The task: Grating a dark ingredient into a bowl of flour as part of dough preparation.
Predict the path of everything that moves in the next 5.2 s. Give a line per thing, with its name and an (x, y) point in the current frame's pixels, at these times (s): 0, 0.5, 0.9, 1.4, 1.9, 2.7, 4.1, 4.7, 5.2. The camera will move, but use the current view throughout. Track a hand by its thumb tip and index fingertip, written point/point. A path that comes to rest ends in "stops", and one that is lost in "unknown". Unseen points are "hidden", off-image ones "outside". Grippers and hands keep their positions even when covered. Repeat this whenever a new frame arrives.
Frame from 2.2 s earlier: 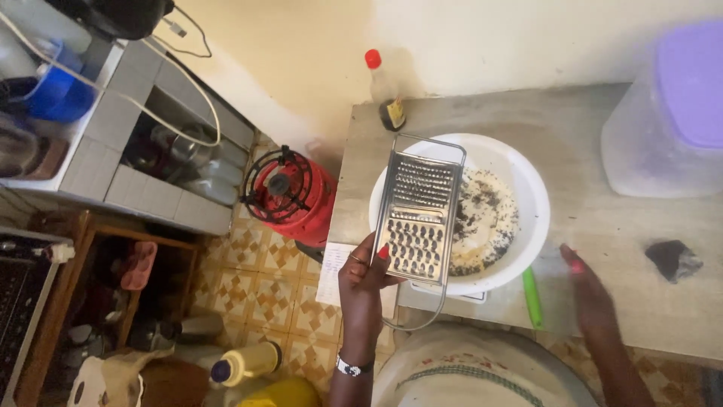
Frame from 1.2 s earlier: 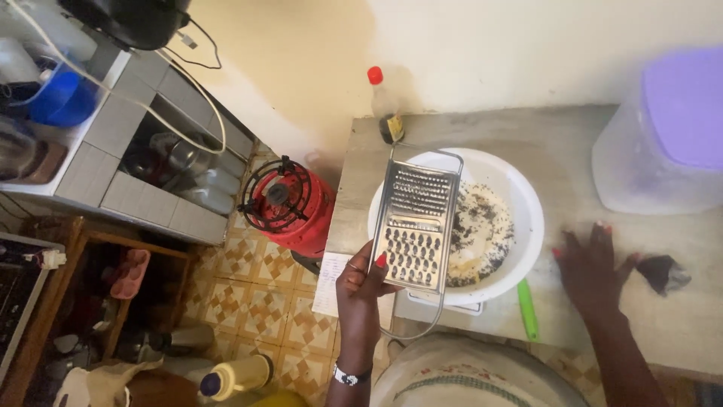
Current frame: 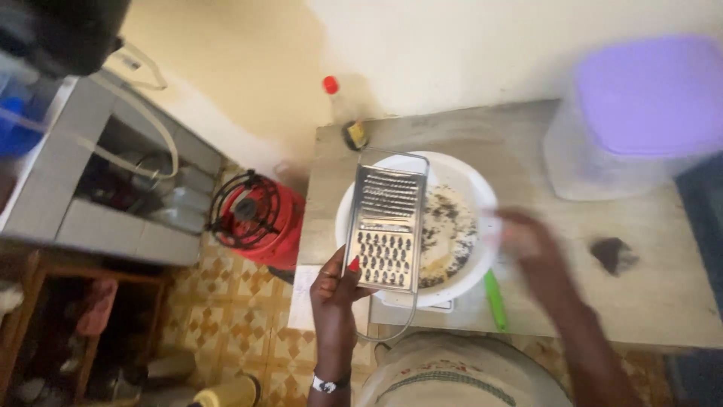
flat metal grater: (385, 231) (381, 230) (402, 240) (399, 247) (397, 252) (407, 250) (406, 260) (406, 252) (395, 255)
dark chocolate chunk in clear wrap: (612, 254) (610, 251) (550, 218) (396, 205) (406, 195) (407, 196) (406, 197) (400, 188) (387, 215)
left hand: (355, 265)/(349, 244) (353, 265)/(352, 244) (374, 264)/(379, 246) (371, 269)/(371, 245) (370, 276)/(371, 254) (382, 270)/(384, 251) (381, 281)/(383, 257) (383, 279)/(382, 259) (375, 268)/(383, 255)
right hand: (507, 240)/(500, 222) (603, 260)/(640, 239) (552, 230)/(563, 211) (402, 219)/(403, 187) (394, 210)/(409, 182) (401, 214)/(410, 192) (403, 215)/(406, 193) (405, 215)/(408, 209) (403, 228)/(393, 208)

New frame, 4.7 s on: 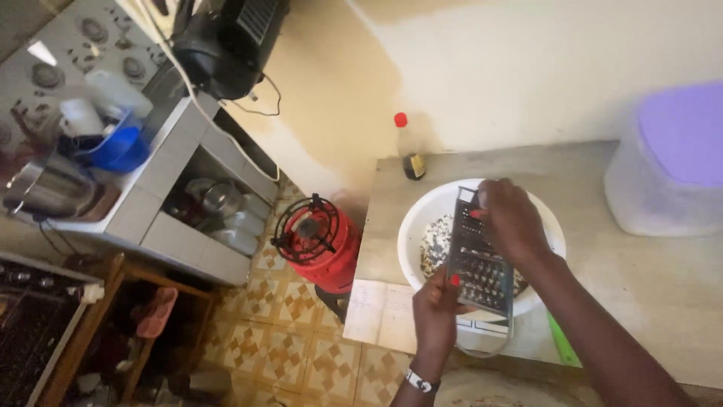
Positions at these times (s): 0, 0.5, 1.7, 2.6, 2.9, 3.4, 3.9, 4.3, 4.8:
dark chocolate chunk in clear wrap: (480, 199) (465, 223) (474, 202) (476, 201) (466, 211) (471, 212) (463, 216) (480, 195) (470, 230)
right hand: (482, 225)/(486, 219) (479, 237)/(470, 218) (481, 210)/(476, 211) (481, 228)/(476, 211) (477, 227)/(470, 218) (472, 233)/(472, 212) (463, 226)/(465, 228) (481, 223)/(484, 209) (473, 228)/(477, 246)

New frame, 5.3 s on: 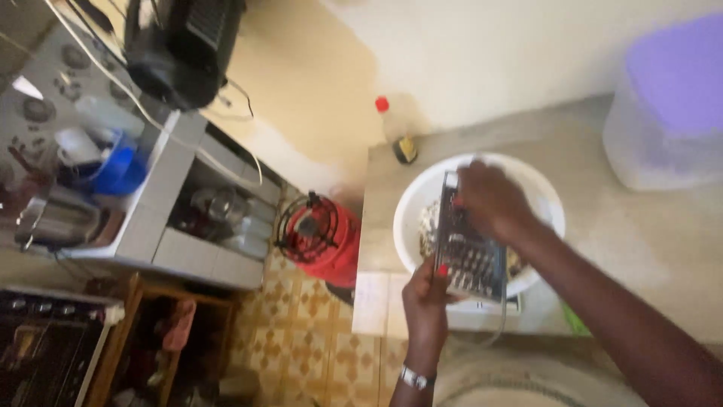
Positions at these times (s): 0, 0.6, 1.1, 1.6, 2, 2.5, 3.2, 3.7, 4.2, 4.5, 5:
flat metal grater: (471, 243) (474, 242) (462, 235) (455, 231) (462, 235) (462, 237) (425, 227) (459, 223) (466, 227) (467, 233) (464, 232)
dark chocolate chunk in clear wrap: (459, 184) (464, 179) (460, 185) (452, 179) (453, 188) hidden hidden hidden hidden hidden (461, 145)
left hand: (445, 265)/(444, 248) (444, 264)/(442, 247) (436, 260)/(437, 245) (425, 260)/(420, 243) (436, 262)/(435, 242) (440, 253)/(441, 236) (391, 257)/(383, 241) (431, 251)/(426, 235) (437, 251)/(433, 235) (443, 254)/(437, 235) (433, 255)/(427, 237)
right hand: (476, 206)/(467, 195) (469, 194)/(469, 175) (466, 206)/(460, 184) (454, 195)/(453, 165) (457, 214)/(454, 192) (467, 219)/(460, 215) (426, 190)/(435, 204) (460, 177)/(454, 164) (462, 192)/(457, 190) (470, 204)/(459, 192) (473, 158)/(466, 152)

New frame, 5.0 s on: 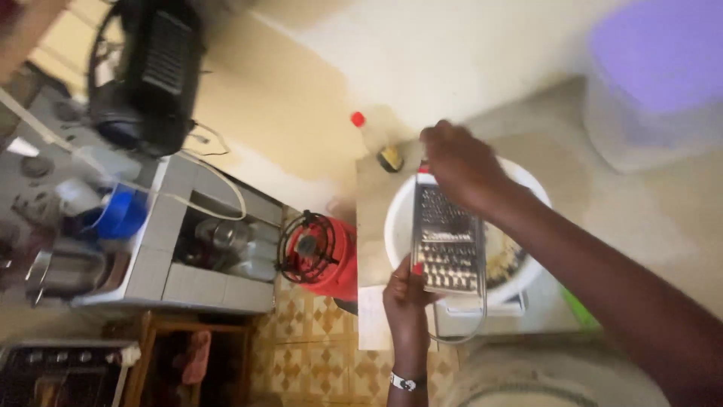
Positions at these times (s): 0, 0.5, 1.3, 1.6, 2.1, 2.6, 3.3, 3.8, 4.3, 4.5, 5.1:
flat metal grater: (447, 239) (449, 241) (449, 237) (451, 243) (445, 239) (446, 234) (440, 227) (437, 233) (401, 227) (418, 225) (583, 139)
dark chocolate chunk in clear wrap: (427, 151) (430, 163) (430, 191) (430, 190) (429, 187) (428, 184) (439, 152) (473, 142) (619, 160) (651, 176) outside
left hand: (418, 267)/(412, 248) (420, 268)/(420, 252) (422, 269)/(418, 252) (425, 265)/(420, 246) (421, 265)/(413, 248) (423, 262)/(421, 241) (415, 264)/(410, 245) (413, 263)/(412, 244) (398, 269)/(423, 247) (411, 269)/(440, 243) (550, 177)/(539, 174)
right hand: (442, 163)/(434, 158) (430, 180)/(432, 150) (438, 207)/(433, 184) (434, 205)/(428, 181) (427, 203)/(430, 209) (429, 190)/(436, 166) (434, 173)/(435, 137) (465, 159)/(470, 128) (689, 142)/(599, 147) (716, 150)/(632, 159) outside

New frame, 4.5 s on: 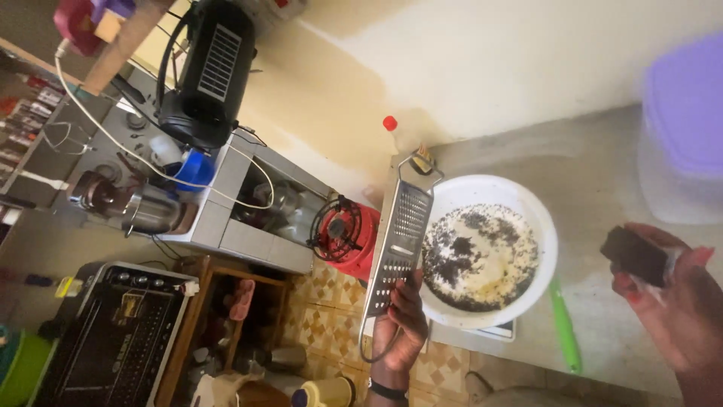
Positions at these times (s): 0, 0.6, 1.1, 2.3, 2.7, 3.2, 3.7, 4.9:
flat metal grater: (401, 251) (554, 209) outside outside stops
dark chocolate chunk in clear wrap: (638, 256) outside outside (588, 299) (569, 294) (617, 317) (620, 320) (545, 291)
left hand: (389, 287)/(420, 270) (525, 237)/(524, 228) outside/(639, 127) (586, 315)/(574, 279) (576, 322)/(555, 275) (636, 348)/(606, 292) (647, 351)/(602, 282) (530, 293)/(520, 268)
right hand: (704, 250)/(631, 231) outside outside (633, 326)/(632, 363) (665, 355)/(676, 358) (679, 345)/(696, 359) (687, 322)/(701, 333) (647, 317)/(635, 329)

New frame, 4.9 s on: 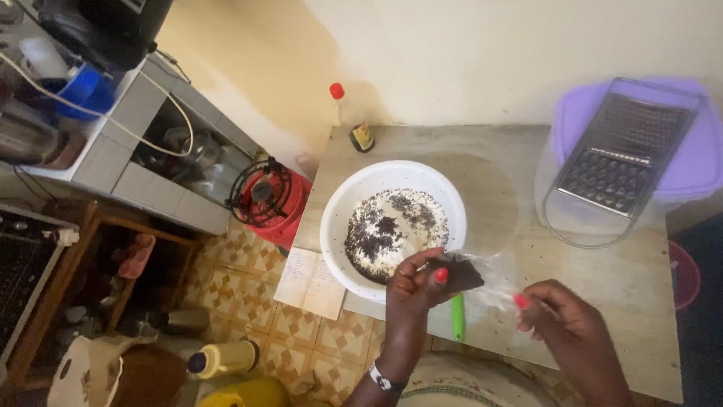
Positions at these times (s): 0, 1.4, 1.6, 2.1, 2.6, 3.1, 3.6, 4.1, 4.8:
dark chocolate chunk in clear wrap: (456, 275) (476, 271) (527, 284) (534, 300) (517, 297) (498, 290) (532, 314) (500, 304) (418, 279)
left hand: (445, 276)/(440, 253) (492, 311)/(457, 249) (498, 319)/(486, 255) (514, 284)/(513, 286) (482, 266)/(476, 288) (559, 345)/(565, 334) (499, 310)/(493, 284) (482, 326)/(487, 298) (410, 277)/(430, 266)
right hand: (526, 301)/(515, 310) (517, 306)/(505, 261) (554, 293)/(544, 266) (553, 310)/(546, 273) (520, 324)/(521, 272) (515, 294)/(498, 274) (539, 322)/(538, 281) (551, 341)/(537, 275) (494, 295)/(487, 279)

